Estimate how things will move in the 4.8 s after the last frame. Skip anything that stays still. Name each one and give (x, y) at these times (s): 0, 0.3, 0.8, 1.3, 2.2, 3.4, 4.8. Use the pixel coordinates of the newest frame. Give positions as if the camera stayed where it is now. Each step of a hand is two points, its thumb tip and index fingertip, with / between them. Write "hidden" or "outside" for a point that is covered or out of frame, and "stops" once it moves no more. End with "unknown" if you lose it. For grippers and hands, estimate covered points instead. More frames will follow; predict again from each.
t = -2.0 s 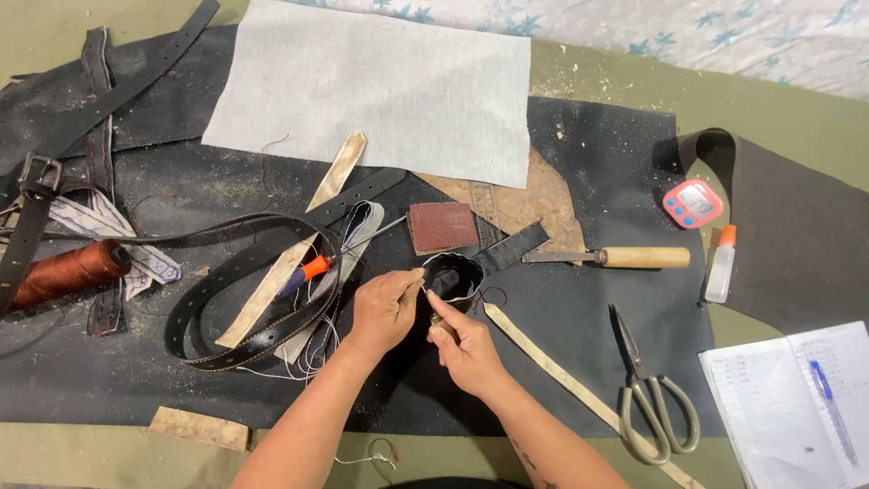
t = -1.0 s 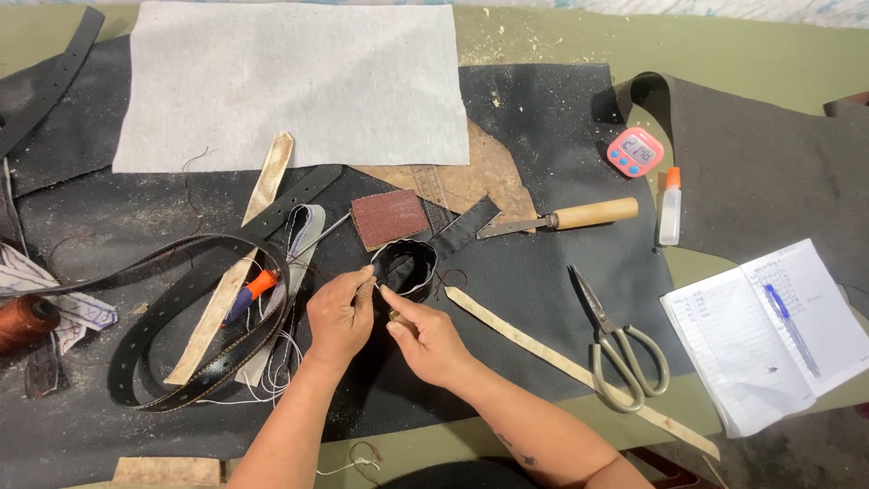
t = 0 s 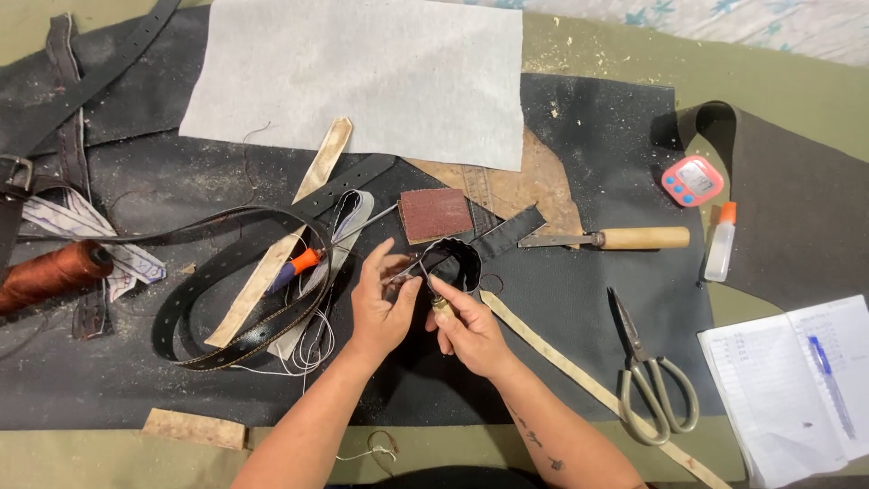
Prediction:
left hand: (414, 277)/(387, 242) (414, 270)/(402, 256) (385, 259)/(390, 253) (395, 259)/(396, 251) (411, 277)/(410, 273) (341, 256)/(378, 237) (419, 281)/(417, 280)
right hand: (440, 313)/(432, 279) (436, 321)/(433, 282) (427, 322)/(432, 278) (437, 316)/(430, 282) (441, 326)/(428, 294) stops

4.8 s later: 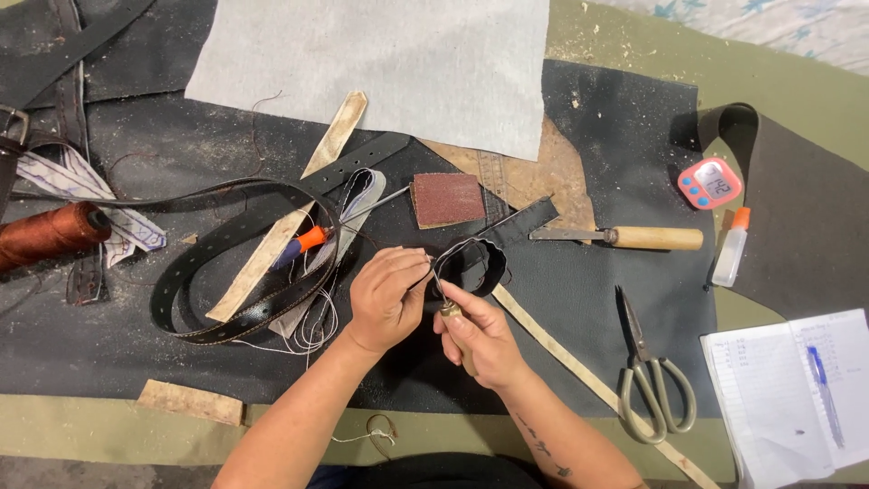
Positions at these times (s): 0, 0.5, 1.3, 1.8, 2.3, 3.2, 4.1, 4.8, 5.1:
black leather strip: (475, 254) (482, 260) (474, 255) (477, 256) (503, 245) (477, 256) stops
awl with wooden handle: (451, 310) (458, 303) (469, 295) (541, 276) (522, 276) (451, 301) stops
left hand: (431, 268)/(431, 266) (396, 244)/(435, 248) (402, 241)/(407, 246) (323, 208)/(330, 209) (295, 204)/(279, 192) (418, 257)/(424, 257) (412, 254)/(416, 256) (407, 252)/(424, 247) (423, 257)/(423, 258)
right hand: (455, 317)/(444, 284) (458, 315)/(449, 276) (471, 306)/(464, 268) (547, 272)/(560, 237) (523, 271)/(533, 236) (444, 313)/(442, 280) stops

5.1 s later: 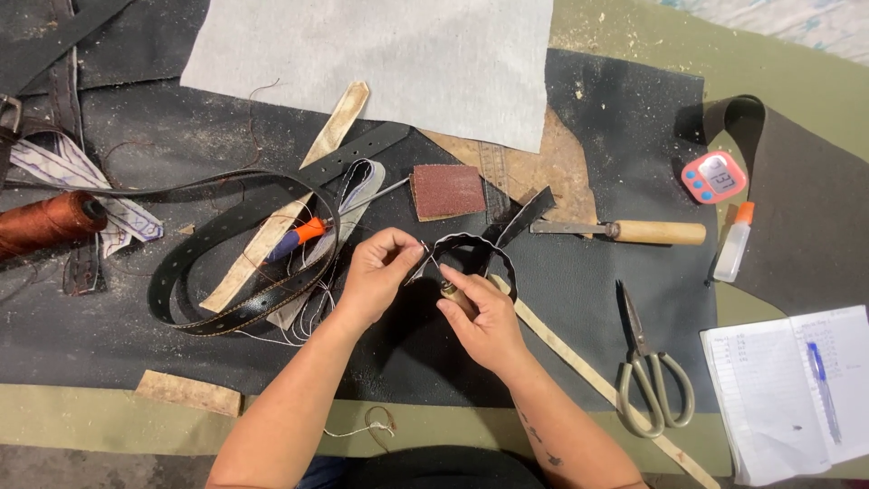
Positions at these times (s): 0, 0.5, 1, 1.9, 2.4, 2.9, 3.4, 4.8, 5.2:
black leather strip: (481, 247) (483, 247) (485, 263) (478, 271) (481, 262) (471, 243) stops
awl with wooden handle: (452, 291) (458, 292) (445, 309) (429, 315) (432, 308) (438, 303) (446, 289) (458, 283) (454, 283)
left hand: (423, 248)/(423, 249) (452, 278)/(429, 248) (420, 264)/(421, 266) (394, 248)/(395, 255) (394, 239)/(398, 252) (402, 238)/(403, 251) (401, 234)/(399, 246) (413, 238)/(414, 247) (411, 241)/(412, 249)
right hand: (442, 302)/(443, 270) (448, 301)/(449, 266) (440, 320)/(439, 283) (429, 329)/(421, 293) (427, 321)/(425, 282) (433, 316)/(429, 281) (439, 300)/(444, 269) (454, 289)/(453, 269) (447, 293)/(452, 269)

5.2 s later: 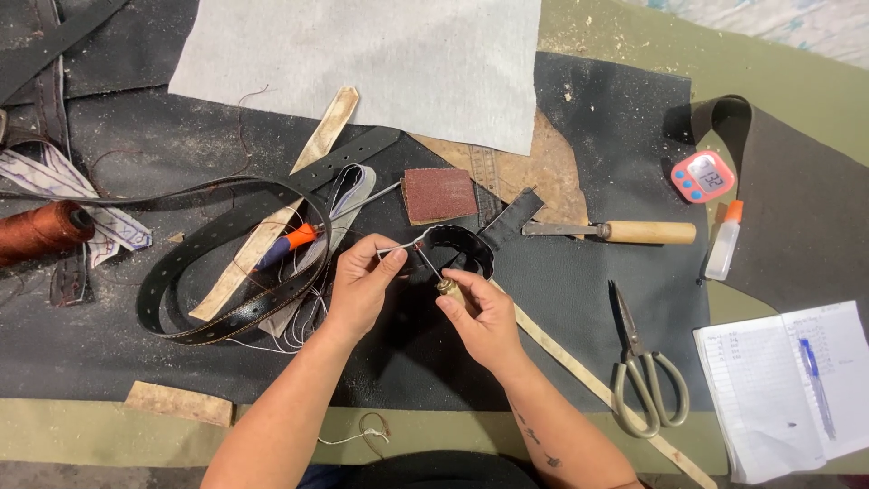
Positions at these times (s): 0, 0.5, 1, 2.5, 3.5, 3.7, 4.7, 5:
awl with wooden handle: (448, 288) (448, 290) (512, 284) (585, 288) (424, 289) stops
left hand: (403, 246)/(405, 255) (414, 253)/(412, 265) (416, 251)/(414, 260) (376, 226)/(381, 217) (388, 235)/(398, 230) (389, 235)/(398, 231) (382, 233)/(400, 233) (381, 231)/(400, 233)
right hand: (441, 298)/(446, 273) (440, 302)/(444, 278) (511, 287)/(500, 265) (584, 304)/(592, 265) (426, 299)/(419, 267) stops

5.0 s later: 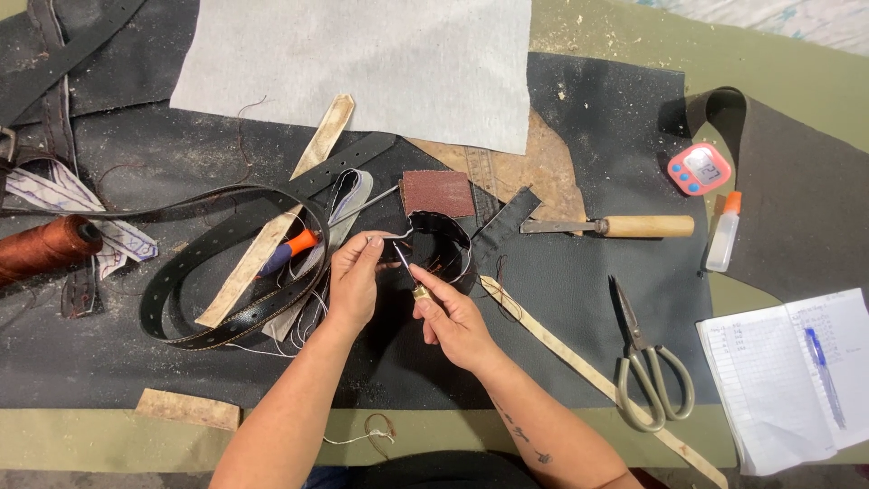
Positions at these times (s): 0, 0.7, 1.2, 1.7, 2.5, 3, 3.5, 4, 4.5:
left hand: (377, 235)/(396, 237) (391, 240)/(397, 235) (392, 245)/(397, 240) (398, 251)/(401, 248) (401, 254)/(406, 248) (375, 235)/(379, 226) (386, 247)/(391, 236) (390, 253)/(395, 242) (403, 254)/(405, 246)
right hand: (423, 299)/(414, 268) (420, 301)/(415, 267) (423, 302)/(416, 269) (426, 304)/(417, 274) (423, 307)/(418, 275) (419, 307)/(419, 268) (421, 306)/(421, 267) (431, 305)/(426, 270) (448, 303)/(421, 278)

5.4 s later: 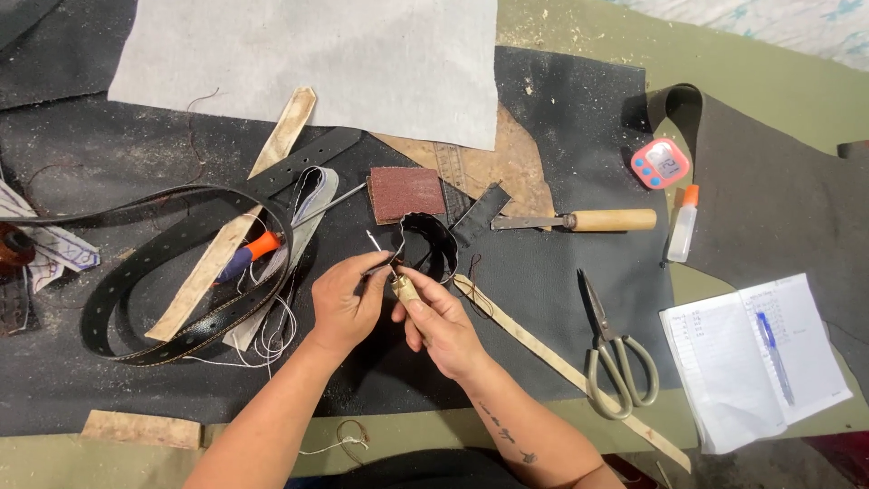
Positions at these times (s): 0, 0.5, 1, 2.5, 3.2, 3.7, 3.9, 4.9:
black leather strip: (434, 236) (451, 251) (441, 240) (402, 250) (406, 254) (379, 242) (372, 243) (380, 257)
awl with wooden handle: (405, 288) (414, 296) (401, 299) (455, 285) (455, 298) (424, 299) (409, 304) (398, 301)
left hand: (388, 267)/(390, 259) (403, 274)/(400, 267) (373, 252)/(374, 251) (408, 271)/(397, 254) (395, 258)/(396, 257) (360, 243)/(360, 235) (350, 245)/(360, 238) (349, 245)/(362, 237)
right hand: (412, 303)/(400, 270) (411, 304)/(406, 276) (398, 311)/(398, 262) (432, 280)/(435, 282) (459, 281)/(444, 265) (425, 297)/(414, 257) (412, 310)/(402, 269) (403, 310)/(391, 280)

